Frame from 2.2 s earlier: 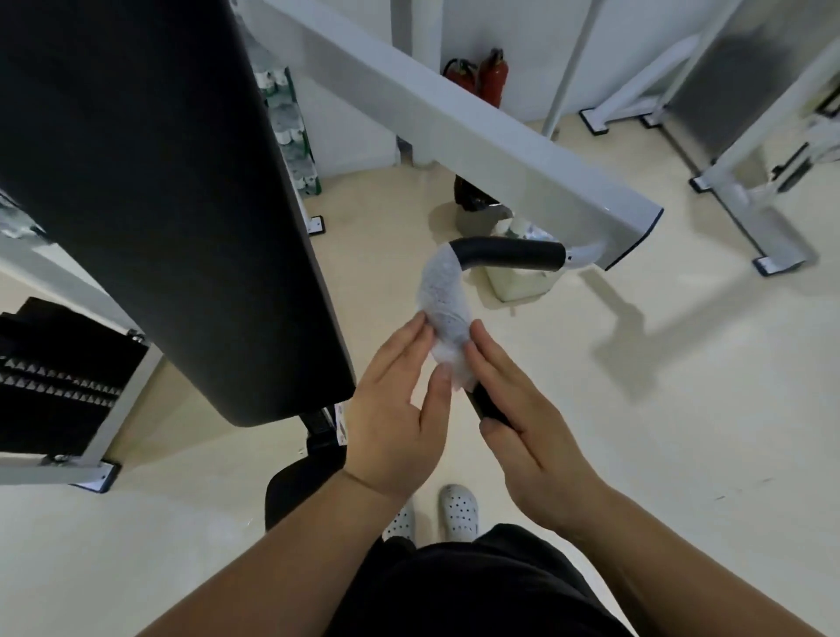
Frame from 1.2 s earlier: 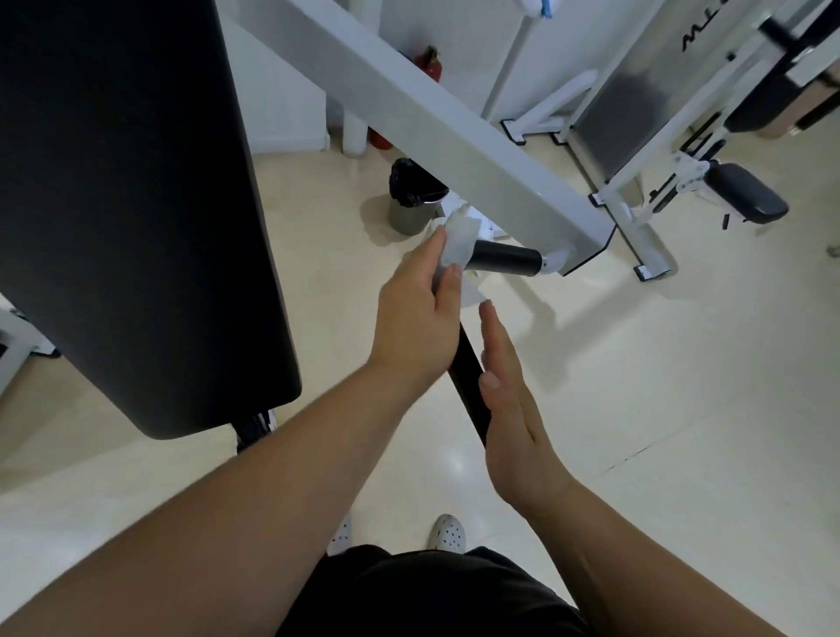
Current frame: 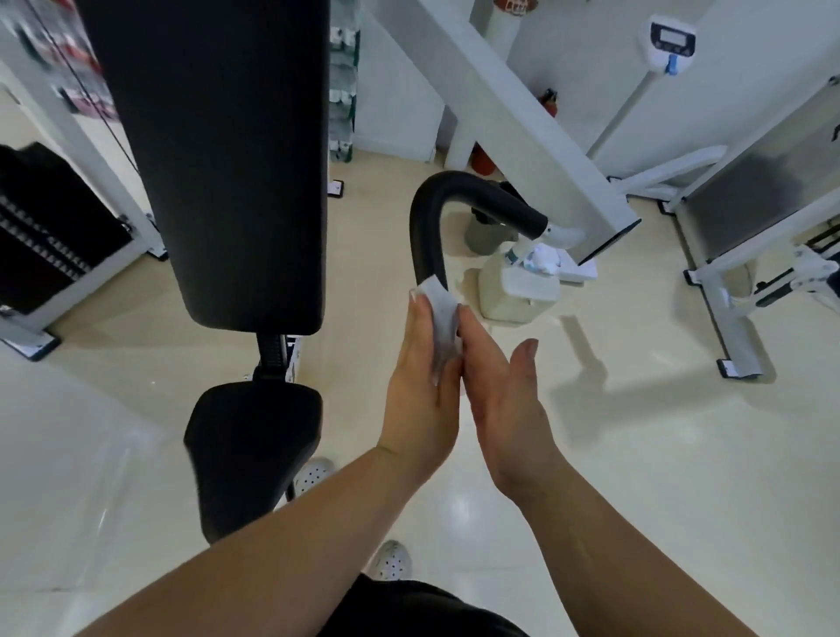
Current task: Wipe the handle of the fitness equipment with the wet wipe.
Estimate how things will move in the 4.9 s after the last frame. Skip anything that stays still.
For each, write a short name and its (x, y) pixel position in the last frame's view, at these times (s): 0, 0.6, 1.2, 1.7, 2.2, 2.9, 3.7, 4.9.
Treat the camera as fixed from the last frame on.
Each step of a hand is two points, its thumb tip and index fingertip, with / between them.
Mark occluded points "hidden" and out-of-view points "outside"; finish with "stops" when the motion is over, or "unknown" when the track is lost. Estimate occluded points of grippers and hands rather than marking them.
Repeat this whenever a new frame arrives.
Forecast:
white wet wipe: (441, 322) (444, 205) (495, 205) (509, 201) (533, 230) (522, 220) (480, 199) (429, 272)
left hand: (455, 346)/(426, 288) (438, 228)/(421, 168) (474, 201)/(511, 183) (507, 218)/(542, 201) (545, 223)/(544, 237) (521, 218)/(553, 221) (447, 200)/(482, 174) (400, 260)/(424, 217)
right hand: (507, 337)/(446, 311) (509, 260)/(470, 238) (521, 222)/(535, 217) (511, 223)/(529, 210) (547, 248)/(560, 230) (537, 257)/(549, 236) (496, 252)/(500, 227) (437, 289)/(447, 245)

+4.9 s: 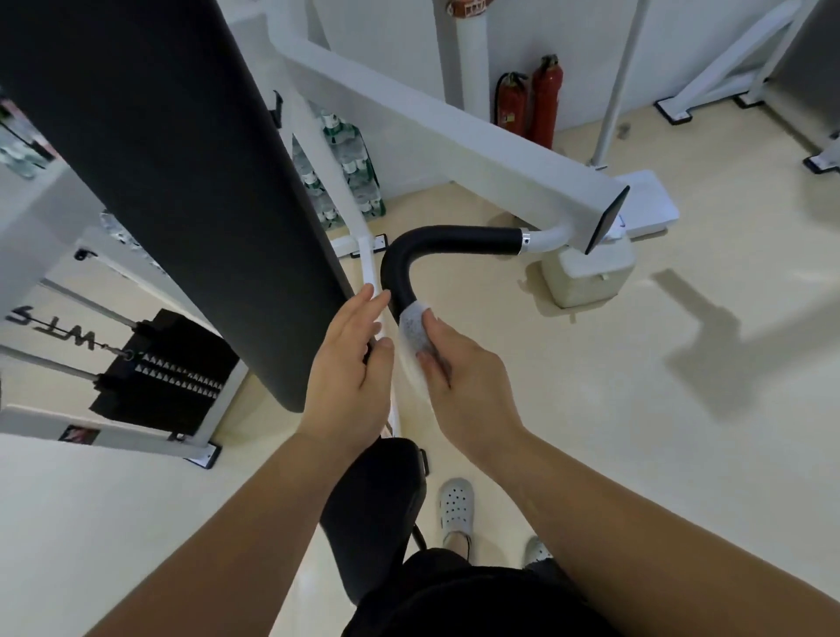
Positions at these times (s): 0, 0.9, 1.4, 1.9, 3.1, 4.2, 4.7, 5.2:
white wet wipe: (413, 335) (400, 293) (402, 283) (400, 257) (455, 223) (390, 499) (140, 622) outside
left hand: (379, 339)/(387, 292) (388, 219)/(415, 208) (383, 220)/(416, 207) (399, 211)/(434, 208) (411, 243)/(417, 220) (356, 469)/(374, 469) (110, 590)/(108, 608) outside
right hand: (425, 348)/(422, 304) (408, 309)/(418, 262) (414, 282)/(412, 281) (390, 272)/(406, 239) (418, 266)/(468, 219) (414, 488)/(401, 423) (142, 608)/(147, 600) outside

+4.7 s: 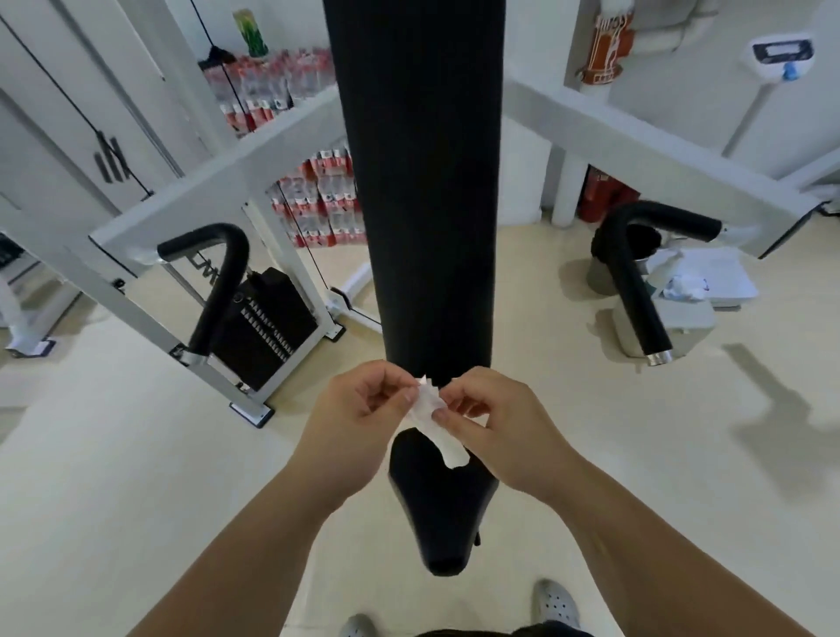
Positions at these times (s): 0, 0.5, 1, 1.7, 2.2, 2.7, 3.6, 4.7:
white wet wipe: (434, 420) (206, 422) (199, 329) (198, 299) (225, 307) (232, 237) (207, 227) (210, 234)
left hand: (411, 392)/(422, 398) (183, 397)/(183, 406) (176, 313)/(177, 313) (196, 275)/(189, 277) (168, 242)/(178, 241) (149, 243)/(160, 251) (155, 252)/(159, 250) (156, 245)/(163, 240)
right hand: (434, 412)/(435, 408) (256, 423)/(233, 417) (253, 322)/(231, 321) (213, 298)/(215, 289) (208, 339)/(225, 308) (228, 245)/(242, 220) (208, 234)/(210, 220) (192, 236)/(218, 226)

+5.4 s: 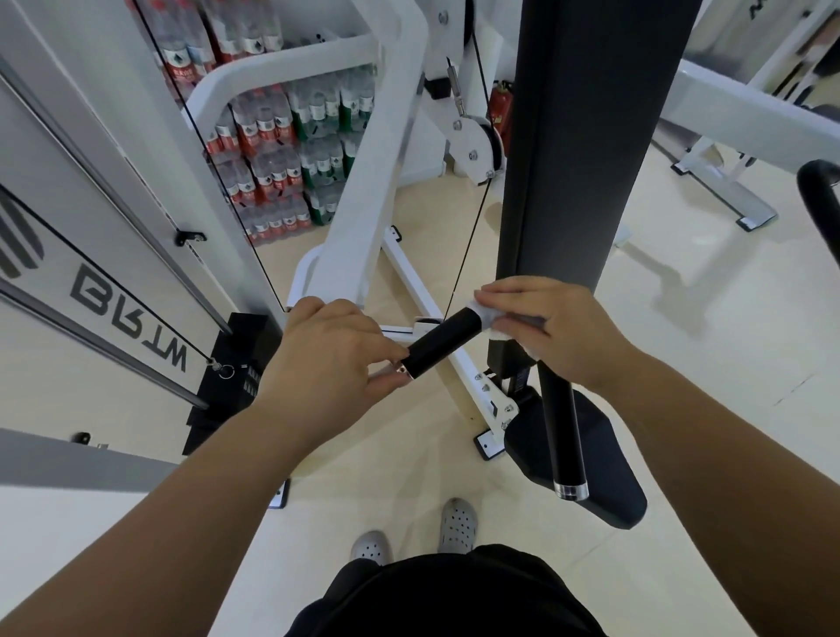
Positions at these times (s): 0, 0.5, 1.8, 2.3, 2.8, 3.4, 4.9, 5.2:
white wet wipe: (488, 315) (427, 359) (511, 309) (550, 378) (539, 326) (563, 398) (486, 324) (489, 317)
left hand: (408, 376)/(402, 362) (408, 378)/(369, 371) (422, 370)/(389, 358) (482, 402)/(467, 322) (493, 388)/(485, 320) (526, 351)/(514, 301) (463, 336)/(468, 319) (431, 361)/(430, 330)
right hand: (498, 319)/(479, 291) (411, 369)/(396, 362) (507, 321)/(493, 279) (535, 438)/(565, 373) (529, 370)/(559, 308) (573, 422)/(565, 388) (489, 317)/(462, 314) (503, 317)/(475, 301)

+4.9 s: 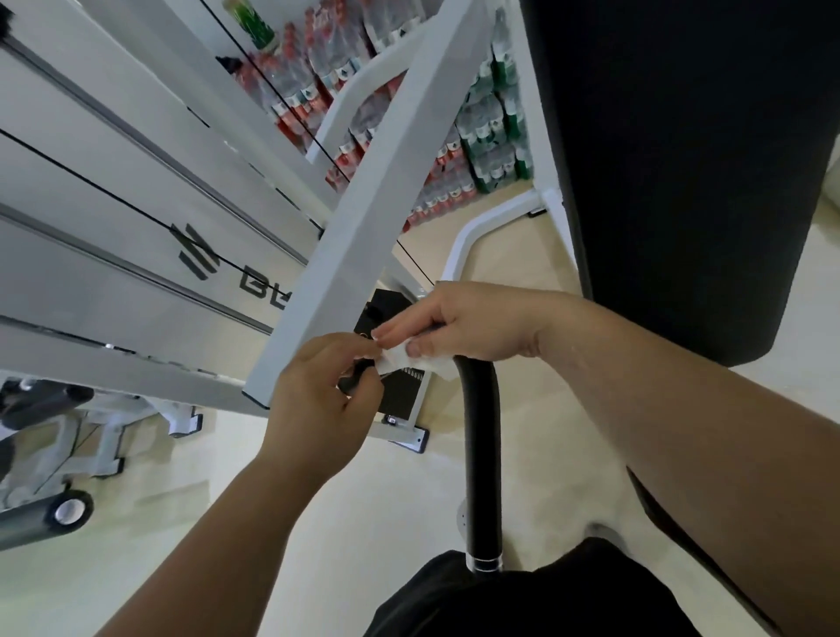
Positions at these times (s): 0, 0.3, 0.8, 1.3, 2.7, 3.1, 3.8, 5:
white wet wipe: (404, 357) (410, 349) (356, 380) (417, 352) (474, 476) (467, 438) (472, 392) (453, 342)
left hand: (364, 369)/(380, 351) (349, 385)/(358, 355) (336, 405)/(338, 371) (347, 422)/(342, 377) (480, 488)/(471, 442) (478, 452)/(463, 408) (490, 413)/(450, 357) (452, 344)/(464, 300)
right hand: (408, 350)/(372, 345) (428, 350)/(397, 331) (369, 368)/(339, 372) (436, 352)/(403, 322) (492, 527)/(495, 449) (504, 493)/(485, 418) (493, 435)/(482, 368) (465, 436)/(474, 369)

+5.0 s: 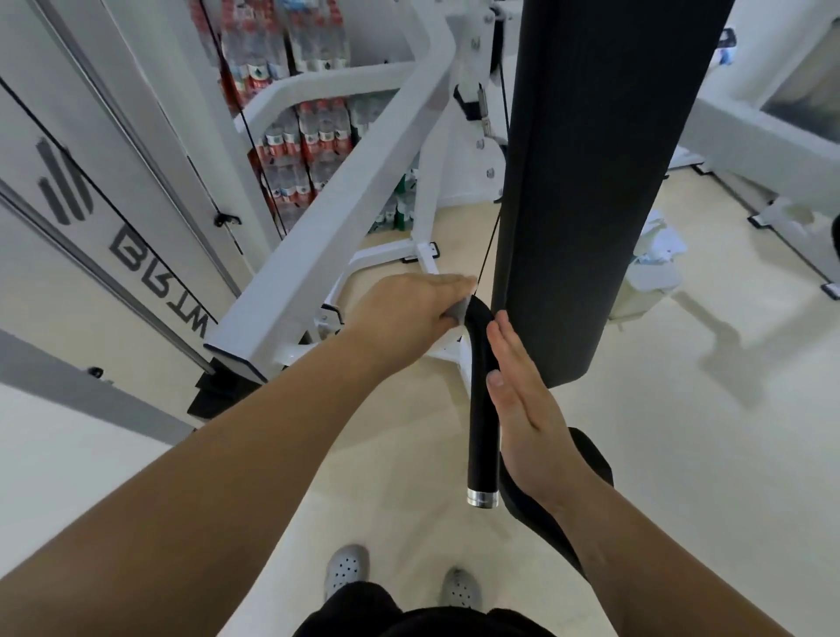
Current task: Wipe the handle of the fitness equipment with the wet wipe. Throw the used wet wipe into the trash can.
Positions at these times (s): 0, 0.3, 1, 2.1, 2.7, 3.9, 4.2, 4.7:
white wet wipe: (458, 310) (405, 320) (467, 321) (493, 495) outside outside outside outside
left hand: (461, 310)/(472, 276) (404, 329)/(413, 280) (476, 340)/(500, 303) (487, 544)/(508, 510) outside/(673, 583) outside outside outside
right hand: (493, 376)/(490, 326) (500, 382)/(495, 336) (532, 381)/(503, 345) (543, 516)/(511, 459) outside/(650, 621) outside outside outside

